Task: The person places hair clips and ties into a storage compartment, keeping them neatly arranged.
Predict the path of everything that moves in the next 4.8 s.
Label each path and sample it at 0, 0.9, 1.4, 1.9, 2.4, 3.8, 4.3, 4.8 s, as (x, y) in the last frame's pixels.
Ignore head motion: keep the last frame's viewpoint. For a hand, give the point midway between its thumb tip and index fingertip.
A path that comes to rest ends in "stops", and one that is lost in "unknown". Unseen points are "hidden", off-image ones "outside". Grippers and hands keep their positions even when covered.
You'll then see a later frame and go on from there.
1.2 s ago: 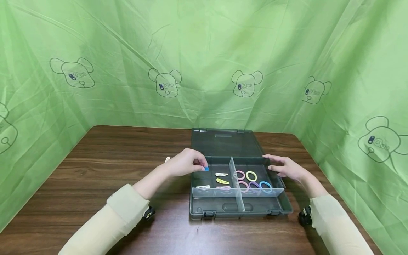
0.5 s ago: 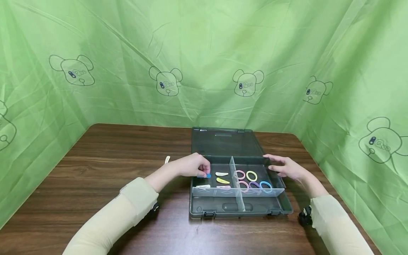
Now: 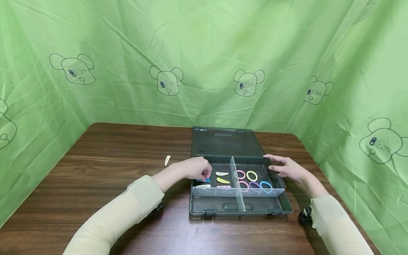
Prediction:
left hand: (205, 181) (205, 181) (204, 176) (193, 165) (174, 155) (168, 160) (166, 159) (165, 158)

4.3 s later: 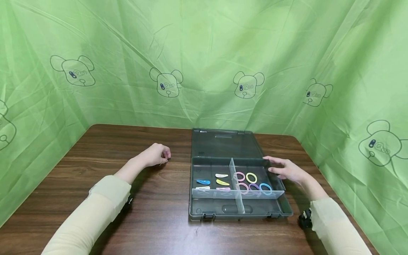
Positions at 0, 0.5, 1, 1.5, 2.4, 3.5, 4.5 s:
white hair clip: (167, 161) (166, 159) (167, 160) (171, 161) (188, 158) (205, 170) (205, 175)
left hand: (165, 160) (164, 159) (166, 160) (171, 161) (189, 157) (208, 171) (206, 176)

